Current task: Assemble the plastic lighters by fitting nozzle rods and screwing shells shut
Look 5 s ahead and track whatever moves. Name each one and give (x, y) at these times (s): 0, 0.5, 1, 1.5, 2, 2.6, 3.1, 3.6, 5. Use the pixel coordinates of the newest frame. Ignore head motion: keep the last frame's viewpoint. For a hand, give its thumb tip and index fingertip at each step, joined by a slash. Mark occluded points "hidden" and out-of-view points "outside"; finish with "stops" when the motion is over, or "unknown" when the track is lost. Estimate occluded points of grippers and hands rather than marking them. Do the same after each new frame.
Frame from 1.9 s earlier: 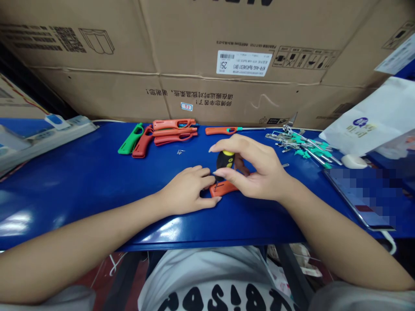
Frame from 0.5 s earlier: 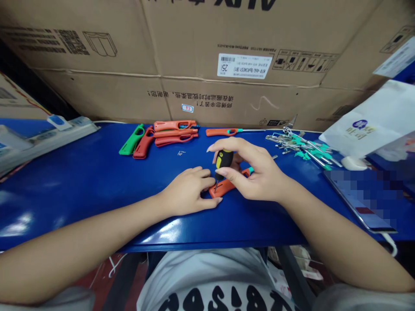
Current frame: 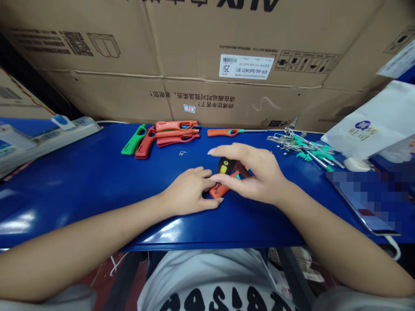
black and yellow screwdriver: (225, 167) (222, 165) (223, 168) (225, 163) (226, 161) (224, 167) (226, 167) (225, 172) (240, 151)
orange lighter with nozzle: (231, 182) (229, 182) (230, 181) (230, 181) (230, 181) (229, 182) (229, 182) (231, 185) (230, 153)
left hand: (220, 199)/(210, 195) (220, 200)/(213, 192) (220, 200)/(213, 193) (221, 199)/(210, 194) (222, 200)/(209, 195) (222, 199)/(211, 195) (222, 199)/(208, 195) (220, 197)/(213, 193) (196, 170)/(181, 171)
right hand: (214, 180)/(208, 155) (225, 172)/(206, 153) (227, 172)/(206, 157) (227, 169)/(210, 149) (230, 166)/(213, 143) (225, 173)/(208, 158) (231, 168)/(211, 157) (216, 181)/(210, 168) (236, 161)/(236, 152)

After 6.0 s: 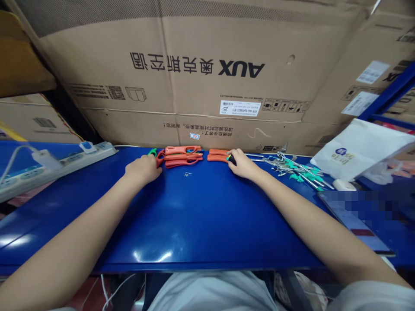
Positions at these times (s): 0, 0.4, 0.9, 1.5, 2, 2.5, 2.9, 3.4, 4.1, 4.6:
black and yellow screwdriver: (232, 160) (240, 162) (252, 165) (271, 170) stops
red lighter shell half: (160, 159) (157, 158) (186, 156) (224, 197) (222, 191) stops
red lighter shell half: (160, 162) (158, 159) (187, 158) (224, 201) (222, 196) (223, 196) (223, 202) (227, 208) (224, 207) (224, 210)
left hand: (161, 168)/(153, 163) (159, 168)/(153, 165) (184, 167)/(184, 159) (211, 207)/(219, 191) (211, 203)/(219, 189) (211, 202)/(219, 188) (208, 204)/(221, 193) (209, 207)/(219, 200) (207, 203)/(215, 199) (210, 207)/(214, 199)
right hand: (229, 162)/(227, 157) (262, 175)/(255, 167) (246, 168)/(248, 154) (226, 210)/(229, 198) (231, 199)/(229, 190) (229, 201)/(227, 189) (230, 208)/(235, 196) (236, 204)/(232, 198) (238, 203)/(235, 202) (238, 204)/(235, 203)

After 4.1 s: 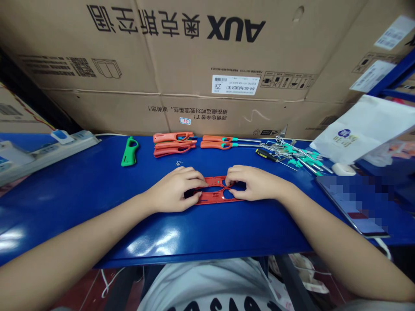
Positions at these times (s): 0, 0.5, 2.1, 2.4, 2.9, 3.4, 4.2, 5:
metal nozzle rod with teal collar and wires: hidden hidden hidden (297, 147) (241, 174) (243, 173) (248, 185) (246, 184)
left hand: (199, 194)/(208, 189) (202, 197)/(207, 189) (204, 208)/(220, 186) (202, 207)/(218, 189) (195, 202)/(208, 191) (199, 198)/(202, 193) (210, 185)/(212, 185) (210, 189)/(213, 185)

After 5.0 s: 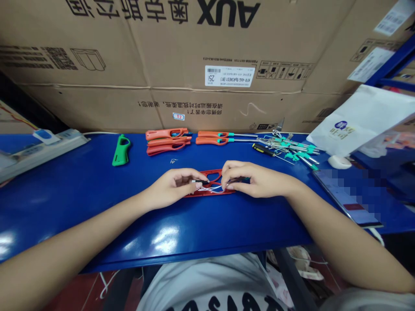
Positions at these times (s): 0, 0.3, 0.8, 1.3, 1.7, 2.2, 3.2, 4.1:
metal nozzle rod with teal collar and wires: (243, 181) (241, 182) (241, 185) (242, 190) stops
right hand: (229, 187)/(224, 193) (231, 187)/(221, 184) (237, 190)/(234, 191) (237, 195)/(235, 197) (237, 193)/(236, 199) (237, 190)/(238, 198) (235, 201)/(236, 197) (225, 197)/(228, 198)

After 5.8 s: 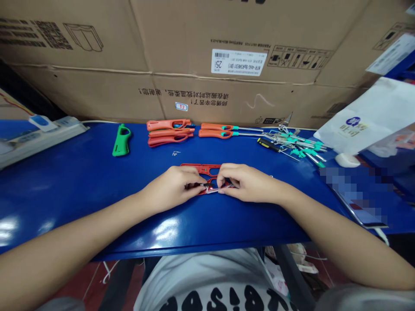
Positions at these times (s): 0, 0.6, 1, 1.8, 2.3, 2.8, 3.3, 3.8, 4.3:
left hand: (204, 188)/(209, 187) (206, 185)/(209, 185) (209, 186)/(211, 185) (209, 193)/(214, 178) (209, 191)/(214, 191) (206, 190)/(211, 192) (207, 193)/(211, 194) (207, 192)/(211, 192) (207, 190)/(211, 191)
right hand: (223, 190)/(220, 190) (222, 188)/(218, 189) (215, 183)/(210, 184) (221, 185)/(210, 184) (232, 190)/(227, 190) (231, 192)/(227, 196) (222, 188)/(221, 192) (221, 185)/(220, 188) (225, 184)/(221, 187)

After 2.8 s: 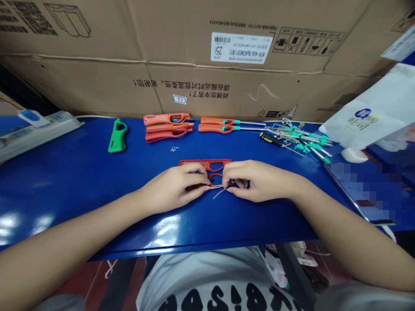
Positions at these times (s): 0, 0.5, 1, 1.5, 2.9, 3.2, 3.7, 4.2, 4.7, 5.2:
metal nozzle rod with teal collar and wires: (248, 183) (246, 177) (245, 175) (244, 173) (243, 179) (241, 179) (241, 180) (242, 180) (243, 181) (246, 179)
right hand: (232, 189)/(228, 193) (223, 185)/(222, 189) (222, 182)/(221, 185) (226, 181)/(222, 184) (226, 185)/(218, 190) (224, 185)/(218, 188) (225, 186)/(219, 190) (231, 186)/(222, 190) (231, 184)/(224, 189) (227, 178)/(219, 178)

